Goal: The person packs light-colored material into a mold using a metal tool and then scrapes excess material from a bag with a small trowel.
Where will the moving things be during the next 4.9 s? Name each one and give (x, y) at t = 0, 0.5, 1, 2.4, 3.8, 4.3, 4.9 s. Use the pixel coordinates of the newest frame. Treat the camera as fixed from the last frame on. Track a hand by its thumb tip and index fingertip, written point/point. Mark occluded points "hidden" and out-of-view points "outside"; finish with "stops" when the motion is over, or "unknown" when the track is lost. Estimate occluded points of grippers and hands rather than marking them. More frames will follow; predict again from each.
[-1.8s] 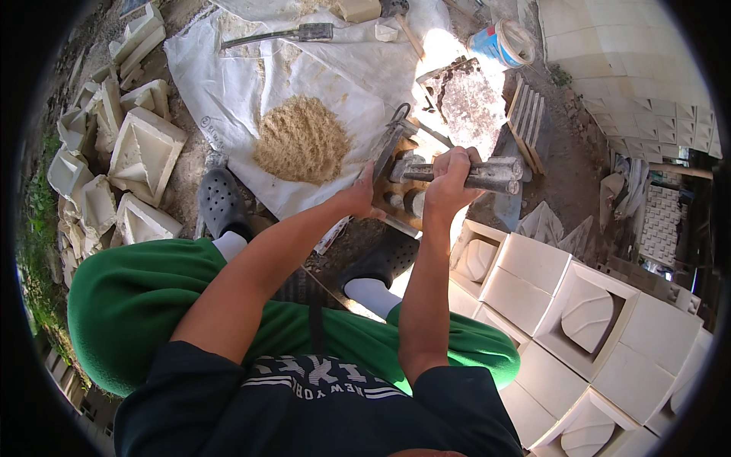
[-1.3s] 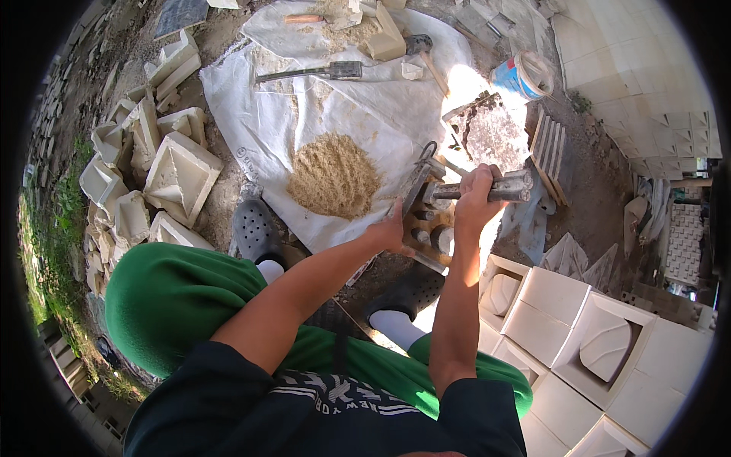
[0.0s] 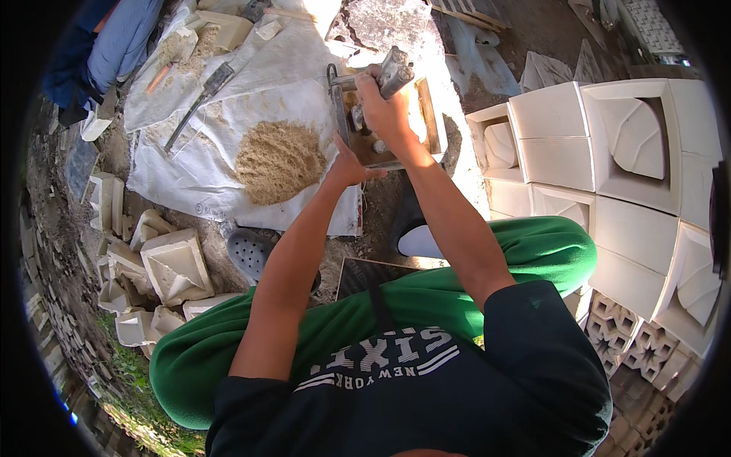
metal tamping bars: (380, 89) (391, 125) (399, 151) (413, 151) (422, 158) stops
right hand: (366, 75)/(369, 89) (379, 112)/(387, 127) (389, 130)/(399, 145) (397, 135)/(413, 152) stops

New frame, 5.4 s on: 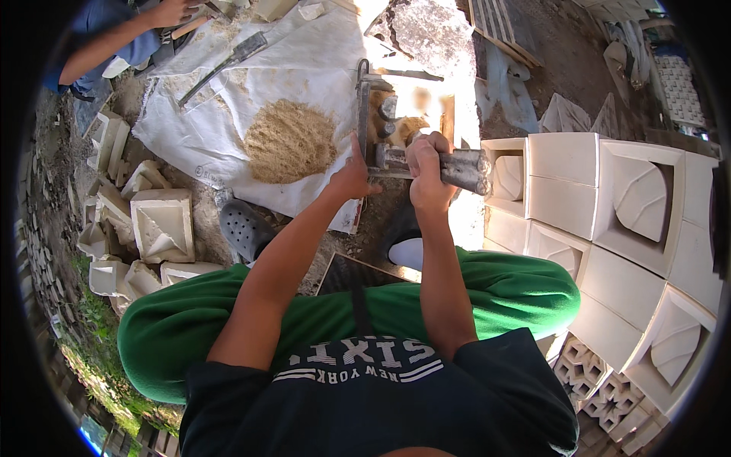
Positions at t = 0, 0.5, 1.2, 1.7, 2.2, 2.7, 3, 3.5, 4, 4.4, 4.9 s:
metal tamping bars: (436, 166) (425, 157) (427, 167) (416, 176) (446, 335) (567, 288) (539, 207) (499, 180) (442, 195) stops
left hand: (380, 187)/(350, 135) (380, 188)/(350, 135) (381, 189)/(351, 136) (383, 189)/(351, 134) (372, 190)/(344, 139) (345, 192)/(322, 159) (390, 186)/(376, 147) (397, 192)/(364, 170) (224, 154)/(219, 154) (134, 184)/(128, 180) (233, 242)/(226, 239)
right hand: (414, 141)/(417, 159) (422, 138)/(426, 157) (418, 141)/(426, 161) (418, 140)/(424, 158) (488, 132)/(489, 159) (600, 128)/(600, 154) (548, 151)/(548, 166) (488, 147)/(495, 151) (486, 122)/(490, 120) (457, 96)/(454, 91) (405, 191)/(408, 181)

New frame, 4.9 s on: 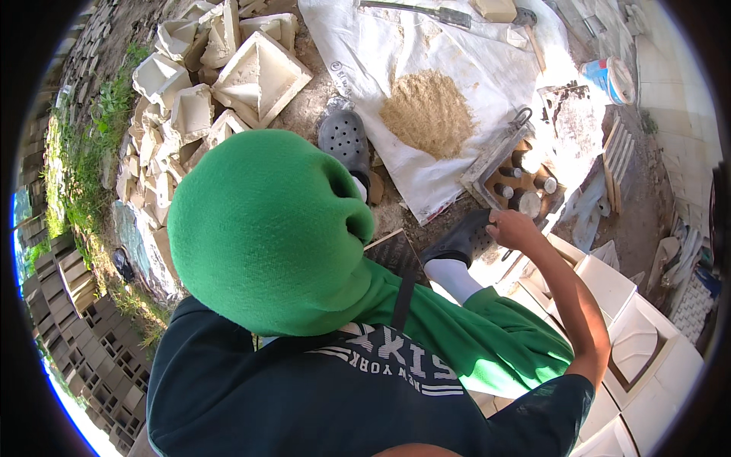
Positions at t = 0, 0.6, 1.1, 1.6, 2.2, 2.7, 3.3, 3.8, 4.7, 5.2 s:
small metal trowel: hidden (327, 78) (391, 106) (445, 174) (466, 165) (461, 138) (455, 135) (447, 130) (421, 127) (467, 84)
left hand: (313, 149)/(306, 141) (318, 101)/(303, 95) (431, 115)/(408, 111) (398, 148)/(396, 138) (402, 153)/(392, 120) (369, 122)/(350, 117) (382, 119)/(381, 127) (385, 119)/(388, 125) (390, 120)/(393, 127) (377, 112)/(377, 118)
right hand: (492, 227)/(497, 222) (397, 140)/(402, 143) (429, 86)/(399, 96) (432, 190)/(429, 192) (449, 178)/(453, 180) (452, 154)/(454, 158) (448, 151)/(450, 156) (442, 149)/(452, 147) (424, 156)/(435, 152) (476, 97)/(478, 105)

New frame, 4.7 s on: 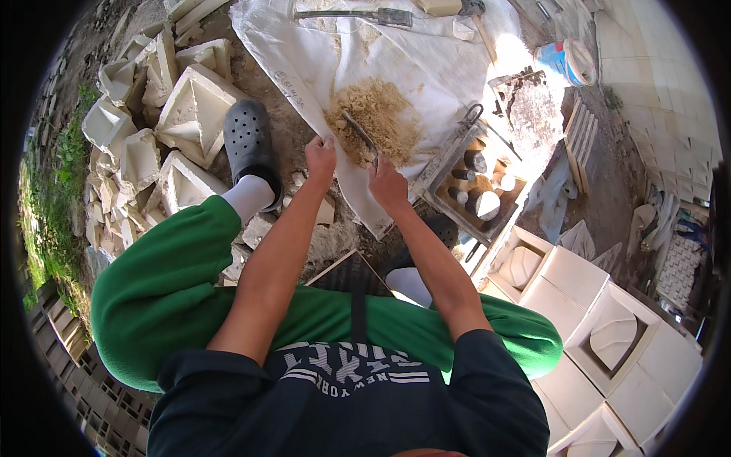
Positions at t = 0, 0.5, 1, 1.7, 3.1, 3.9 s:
small metal trowel: (364, 139) (409, 86) (390, 116) (357, 131) (402, 190) (398, 138)
white woven sack: (365, 69) (350, 57) (356, 62) (359, 70) (348, 73) (358, 73)
pile of tan sandy mix: (376, 120) (362, 117) (359, 120) stops
left hand: (331, 138)/(334, 144) (316, 131)/(318, 137) (319, 125)/(326, 131) (322, 128)/(329, 132) (338, 144)/(335, 153) (335, 137)/(342, 140)
right hand: (371, 169)/(381, 163) (419, 100)/(422, 106) (390, 120)/(396, 120) (363, 162)/(374, 154) (396, 207)/(389, 215) (389, 155)/(389, 162)

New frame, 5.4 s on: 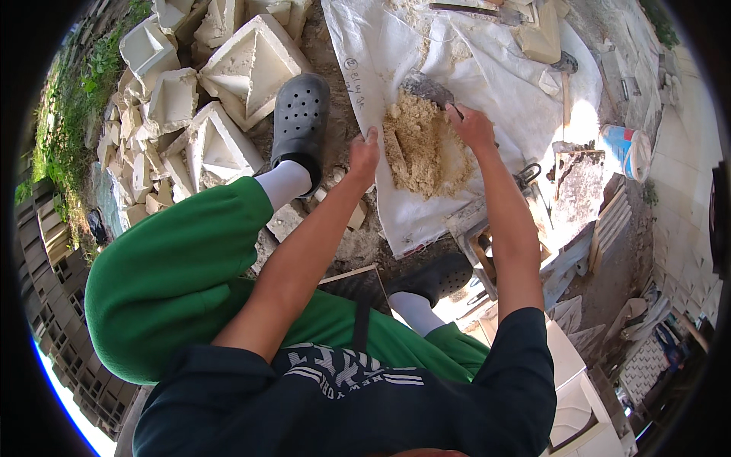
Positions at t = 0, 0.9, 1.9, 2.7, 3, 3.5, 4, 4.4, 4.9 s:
small metal trowel: (436, 96) (418, 149) (451, 174) (406, 215) (400, 189) (409, 180) (436, 167) (426, 160) (399, 150)
white woven sack: (440, 74) (450, 87) (455, 95) (449, 95) (442, 90) stops
left hand: (375, 128)/(377, 132) (379, 123)/(388, 129) (394, 146)/(394, 157) (388, 141)/(393, 144) (380, 144)/(380, 148) (378, 143)/(374, 152) (388, 144)/(386, 153) (385, 146)/(386, 151) (377, 125)/(383, 128)
right hand: (451, 108)/(457, 115) (409, 174)/(419, 176) (432, 195)/(434, 197) (414, 229)/(405, 243) (402, 201)/(392, 215) (411, 183)/(403, 197) (420, 190)/(433, 187) (417, 186)/(431, 181) (402, 177)/(413, 173)

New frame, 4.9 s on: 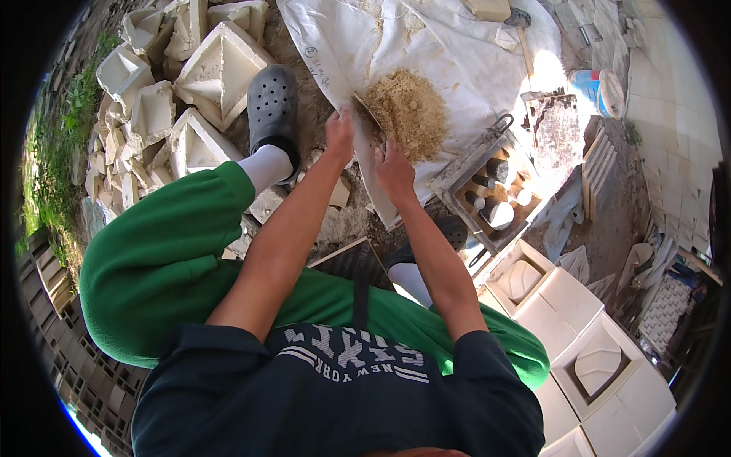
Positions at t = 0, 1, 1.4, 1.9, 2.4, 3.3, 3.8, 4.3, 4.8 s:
small metal trowel: (372, 126) (410, 99) (394, 115) (376, 111) (431, 164) (392, 127) (385, 142) (420, 155) (427, 182)
left hand: (347, 105)/(354, 109) (349, 110)/(355, 113) (353, 109)/(359, 113) (353, 113)/(359, 116) (360, 122)/(362, 124) (351, 115)/(357, 118) (352, 127)/(360, 132) (373, 153)/(364, 155) (387, 147)/(382, 154)
right hand: (380, 150)/(390, 146) (422, 110)/(429, 118) (400, 131)/(408, 135) (383, 128)/(387, 138) (424, 165)/(414, 172) (396, 149)/(399, 157) (388, 160)/(393, 164) (410, 170)/(404, 180) (421, 193)/(412, 205)

